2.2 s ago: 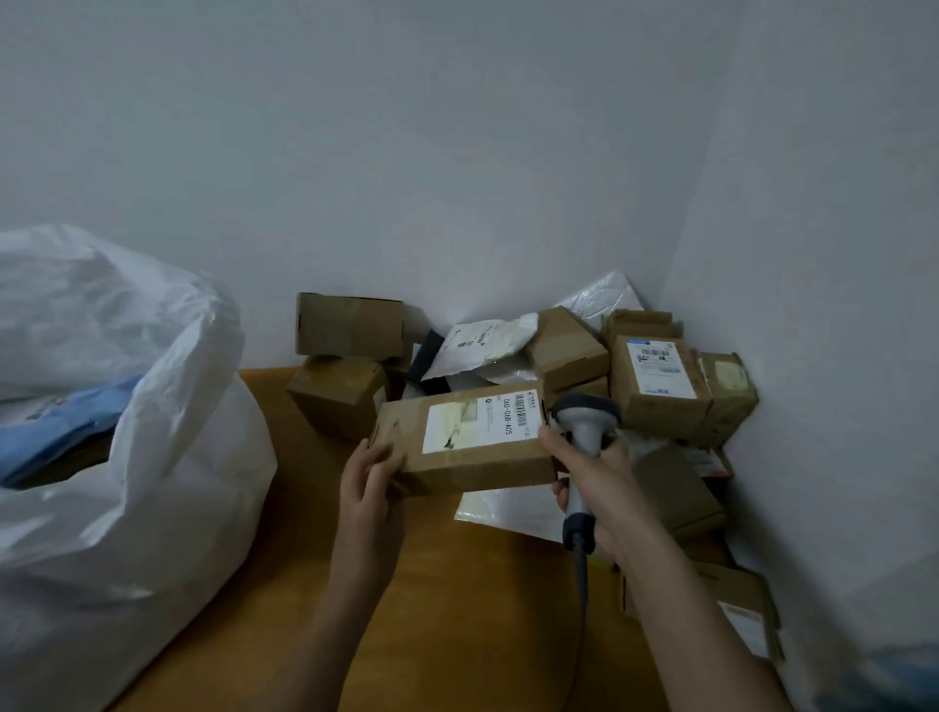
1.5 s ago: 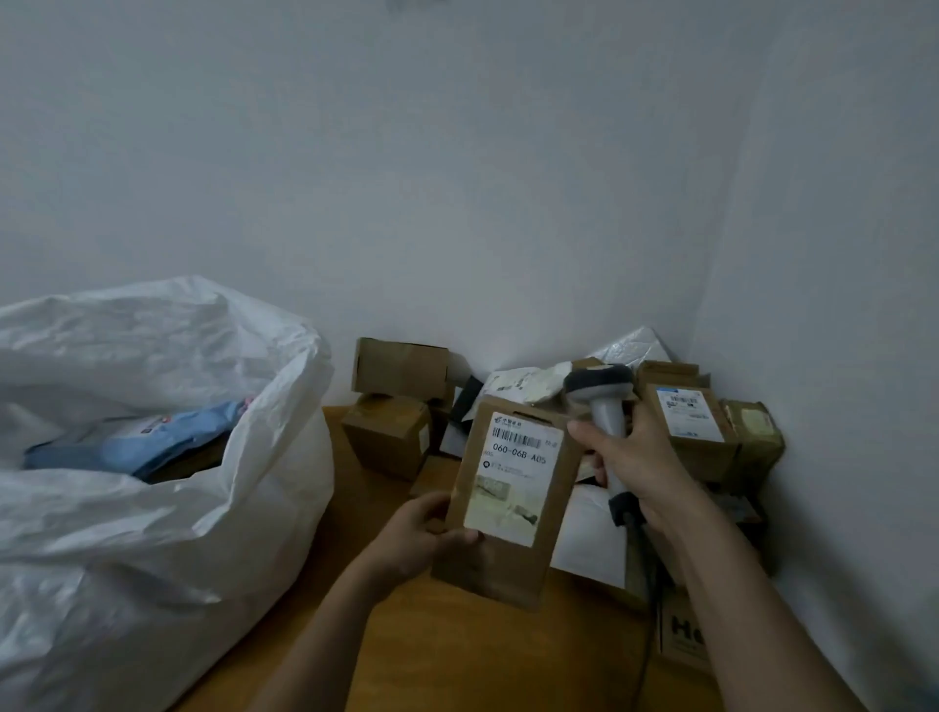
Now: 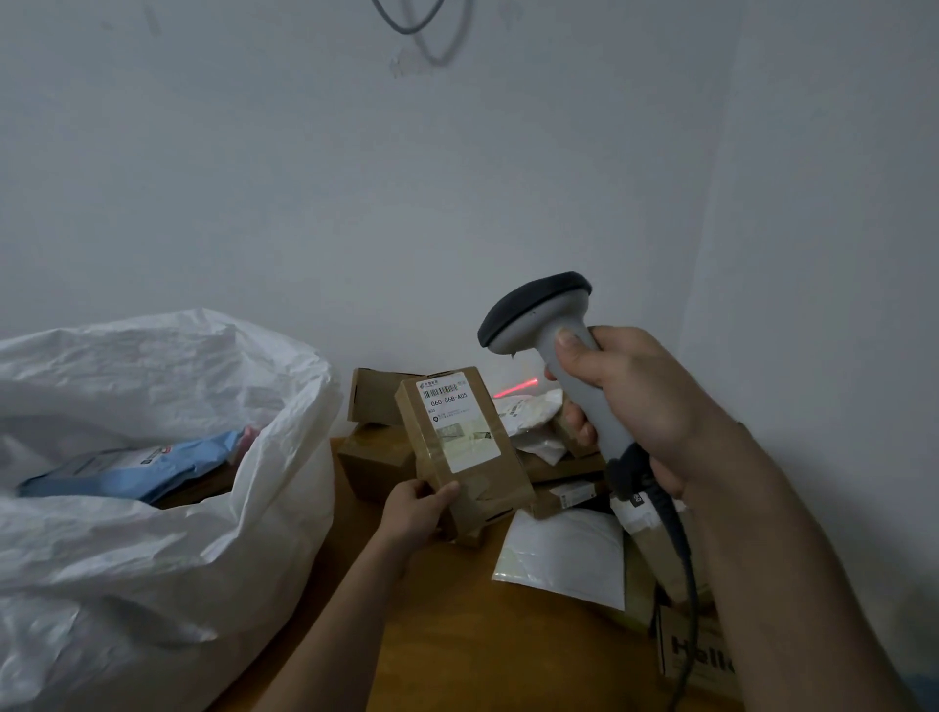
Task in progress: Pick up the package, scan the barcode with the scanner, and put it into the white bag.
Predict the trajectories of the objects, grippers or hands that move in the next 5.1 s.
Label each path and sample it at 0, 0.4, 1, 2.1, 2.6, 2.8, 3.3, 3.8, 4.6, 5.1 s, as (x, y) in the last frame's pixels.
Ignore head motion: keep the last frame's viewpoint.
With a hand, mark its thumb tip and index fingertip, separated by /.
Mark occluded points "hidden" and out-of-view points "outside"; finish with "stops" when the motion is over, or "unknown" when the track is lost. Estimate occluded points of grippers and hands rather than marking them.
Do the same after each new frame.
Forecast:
gray handheld barcode scanner: (572, 367) (534, 378) (488, 415) (537, 428) (541, 446) (550, 444) (562, 464) (579, 479) (575, 445) (577, 439)
flat box with white and yellow label: (462, 448) (474, 434) (136, 385) hidden hidden hidden (125, 498) stops
small box with orange tape: (446, 514) (446, 514) (446, 514) (453, 498) (454, 510) (476, 507) (483, 470) (489, 500) (460, 478) (454, 483)
left hand: (454, 485)/(444, 481) (462, 472)/(456, 466) (211, 350)/(177, 410) (477, 520)/(428, 487) (485, 536)/(431, 502) (484, 499)/(457, 512) (450, 454)/(502, 475) (424, 491)/(437, 492) (418, 501)/(412, 511) (414, 509)/(408, 518)
right hand: (554, 330)/(543, 371) (517, 351)/(510, 385) (474, 385)/(466, 411) (529, 414)/(523, 427) (531, 432)/(527, 445) (538, 427)/(534, 441) (524, 457)/(545, 462) (532, 480)/(568, 480) (560, 409)/(550, 444) (559, 396)/(546, 434)

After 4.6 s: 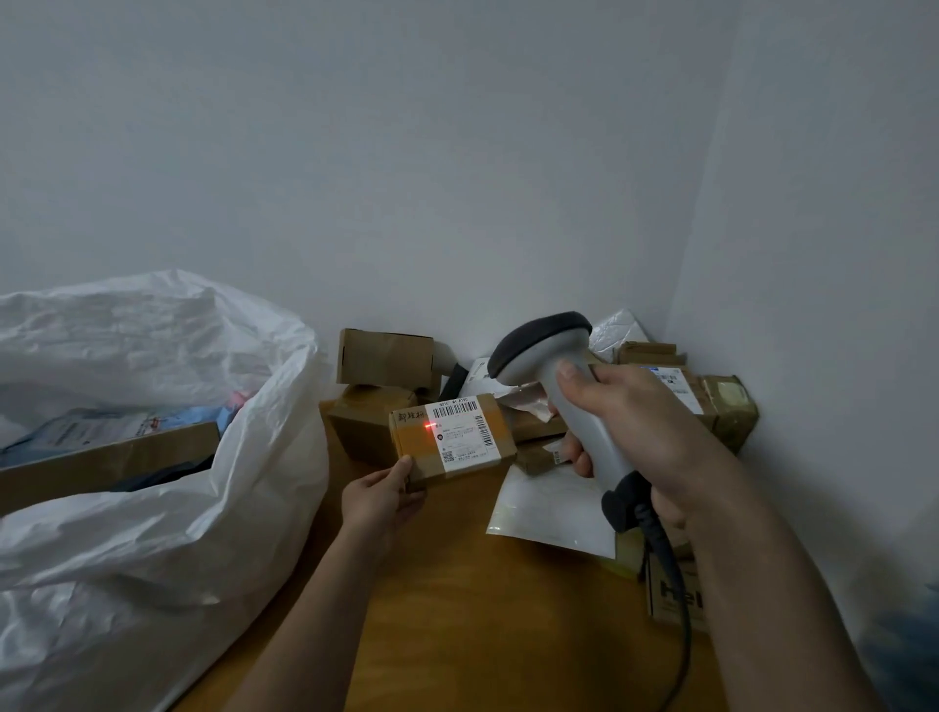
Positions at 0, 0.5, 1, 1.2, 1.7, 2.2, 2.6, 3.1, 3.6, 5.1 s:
gray handheld barcode scanner: (571, 401) (572, 394) (512, 384) (518, 385) (580, 373) (516, 374) (434, 375) (460, 389) (573, 402) (575, 527)
small box with orange tape: (452, 437) (446, 443) (439, 426) (434, 426) (423, 434) (413, 423) (340, 410) (87, 446) hidden hidden
flat white padded envelope: (555, 509) (555, 509) (555, 509) (555, 509) (555, 509) (555, 509) (555, 509) (555, 509) (555, 509) (472, 612)
left hand: (410, 461)/(404, 471) (406, 469)/(400, 478) (398, 455)/(399, 468) (392, 453)/(394, 466) (388, 455)/(382, 472) (372, 452)/(369, 464) (302, 442)/(307, 448) (188, 382)/(143, 410) (436, 461)/(423, 445) (462, 649)/(426, 637)
right hand: (555, 363)/(544, 400) (554, 348)/(539, 390) (492, 347)/(489, 389) (496, 343)/(491, 385) (556, 319)/(541, 373) (490, 328)/(479, 375) (411, 329)/(399, 372) (449, 349)/(435, 374) (565, 372)/(554, 392) (565, 495)/(557, 517)

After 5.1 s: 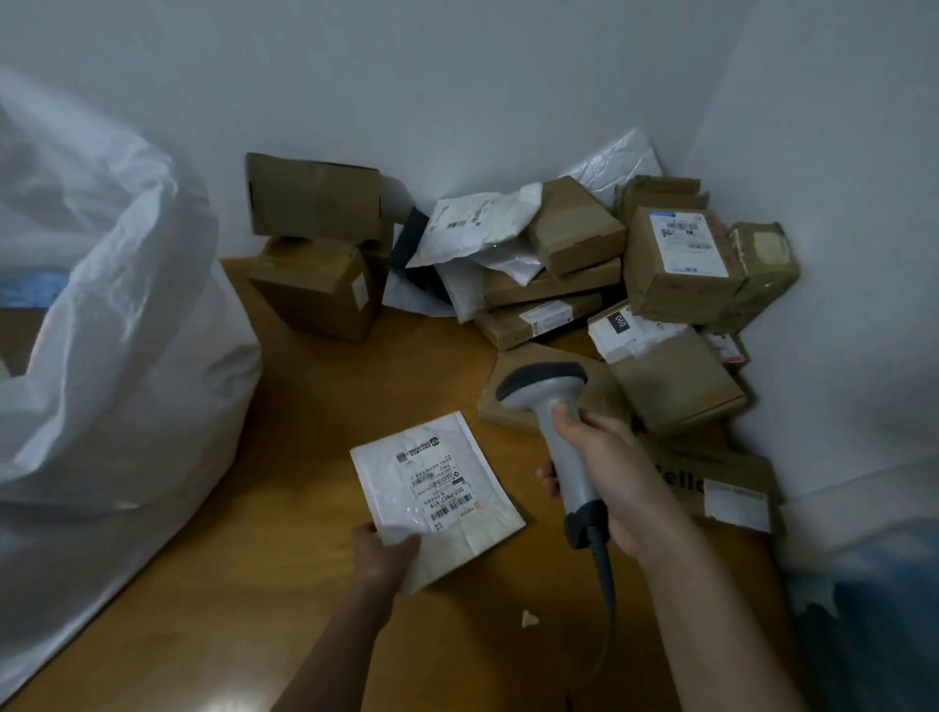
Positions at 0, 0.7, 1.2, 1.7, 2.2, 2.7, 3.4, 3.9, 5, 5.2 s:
gray handheld barcode scanner: (559, 437) (553, 506) (529, 498) (531, 507) (545, 527) (565, 580) (550, 615) (554, 548) (537, 384) (639, 393)
flat white padded envelope: (436, 496) (443, 520) (457, 505) (463, 502) (465, 498) (471, 498) (472, 498) (473, 475) (5, 298) (5, 298)
left hand: (424, 537)/(387, 522) (457, 559)/(424, 516) (459, 560)/(388, 559) (441, 556)/(413, 565) (432, 577)/(426, 559) (426, 581)/(427, 559) (423, 583)/(426, 563) (419, 551)/(421, 536) (237, 349)/(175, 328) (456, 391)/(441, 362)
right hand: (549, 397)/(536, 424) (535, 476)/(531, 493) (513, 465)/(506, 494) (510, 465)/(501, 501) (523, 479)/(515, 524) (539, 524)/(528, 571) (530, 555)/(516, 606) (542, 496)/(526, 532) (532, 327)/(508, 361) (635, 347)/(613, 374)

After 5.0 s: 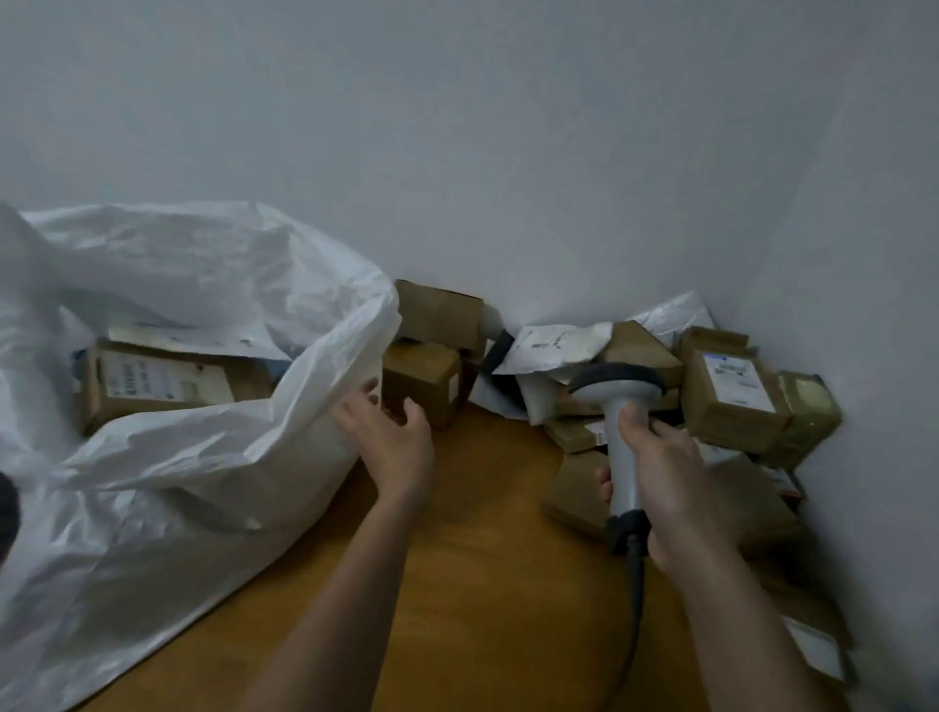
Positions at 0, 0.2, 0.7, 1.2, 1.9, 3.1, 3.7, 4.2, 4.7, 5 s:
gray handheld barcode scanner: (624, 440) (697, 473) (722, 490) (668, 489) (630, 464) (605, 472) (621, 502) (614, 511) (577, 533) (600, 460)
flat box with blue and white label: (587, 495) (587, 495) (614, 502) (530, 524) (528, 479) (509, 509) (511, 513) (523, 543) (525, 543) (503, 471)
left hand: (408, 399)/(374, 379) (538, 469)/(528, 444) (569, 555)/(597, 503) (513, 580)/(526, 500) (529, 492)/(519, 480) (468, 513)/(467, 496) (493, 555)/(480, 493) (500, 532)/(460, 499) (487, 550)/(471, 558) (487, 511)/(477, 517)
right hand: (622, 402)/(604, 423) (693, 437)/(676, 456) (718, 463)/(699, 480) (662, 463)/(649, 478) (626, 437)/(613, 453) (601, 442)/(588, 459) (616, 472)/(604, 490) (611, 486)/(599, 503) (577, 510)/(557, 526) (597, 435)/(585, 449)

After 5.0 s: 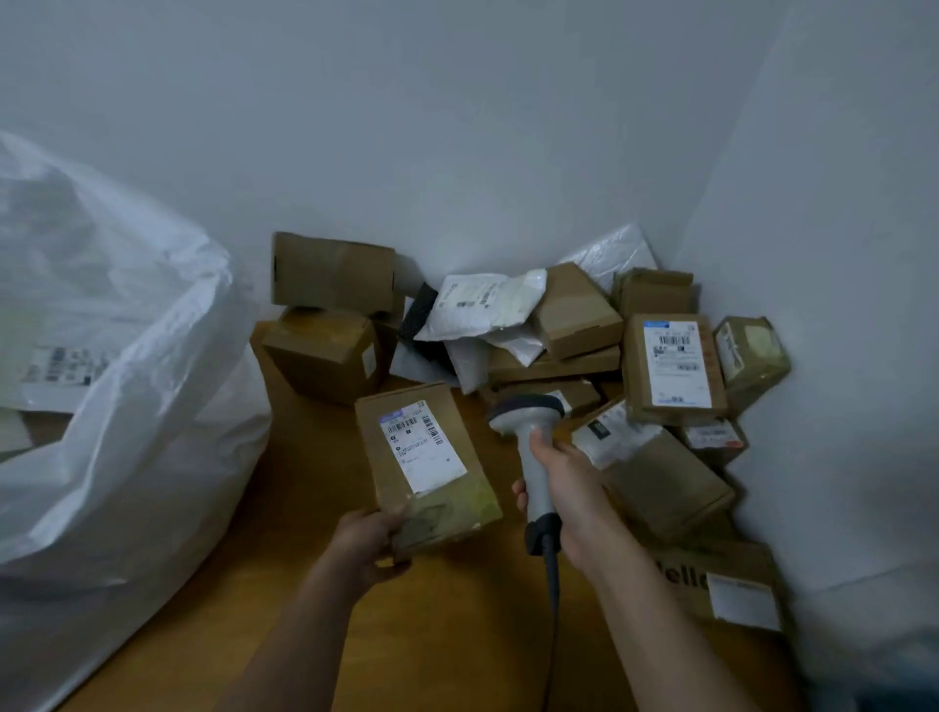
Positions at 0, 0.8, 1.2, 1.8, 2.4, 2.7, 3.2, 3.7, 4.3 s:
gray handheld barcode scanner: (534, 458) (625, 304) (658, 286) (584, 256) (572, 241) (548, 223) (461, 162) (444, 250) (534, 270)
flat box with blue and white label: (427, 465) (411, 371) (427, 357) (435, 342) (436, 328) (432, 311) (261, 181) (178, 367) (178, 367)
left hand: (411, 516)/(402, 521) (398, 429)/(376, 431) (409, 419)/(383, 415) (409, 402)/(386, 397) (405, 379)/(384, 375) (394, 362)/(374, 356) (174, 243)/(193, 257) (172, 278)/(84, 273) (410, 361)/(397, 330)
right hand: (529, 427)/(516, 445) (598, 213)/(564, 301) (629, 183)/(600, 299) (554, 169)/(530, 257) (548, 143)/(520, 241) (519, 107)/(495, 215) (461, 64)/(408, 138) (446, 183)/(408, 242) (531, 235)/(510, 258)

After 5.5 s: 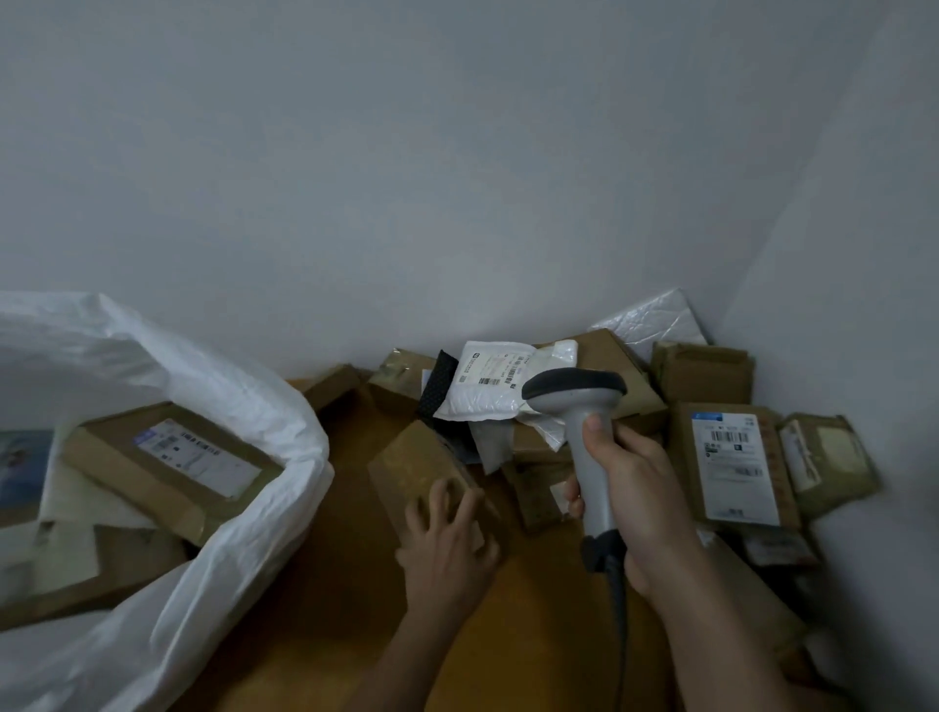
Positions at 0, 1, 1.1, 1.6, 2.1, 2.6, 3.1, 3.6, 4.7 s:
gray handheld barcode scanner: (587, 452) (613, 655) (606, 664) (631, 608) (745, 677) outside (714, 667) (446, 596) (639, 447)
cube-shaped cardboard box: (430, 487) (528, 639) (530, 642) (507, 561) (491, 518) (486, 509) (471, 444) outside (162, 531)
left hand: (498, 532)/(483, 491) (532, 680)/(496, 678) (537, 685)/(507, 676) (501, 630)/(447, 586) (484, 585)/(427, 546) (479, 595)/(421, 538) (437, 540)/(394, 508) (1, 489)/outside (489, 435)/(477, 401)
right hand: (584, 414)/(559, 437) (606, 613)/(588, 641) (600, 626)/(579, 651) (623, 559)/(600, 576) (735, 581)/(680, 632) (783, 606)/(711, 665) (720, 555)/(651, 631) (432, 501)/(395, 555) (634, 399)/(612, 431)

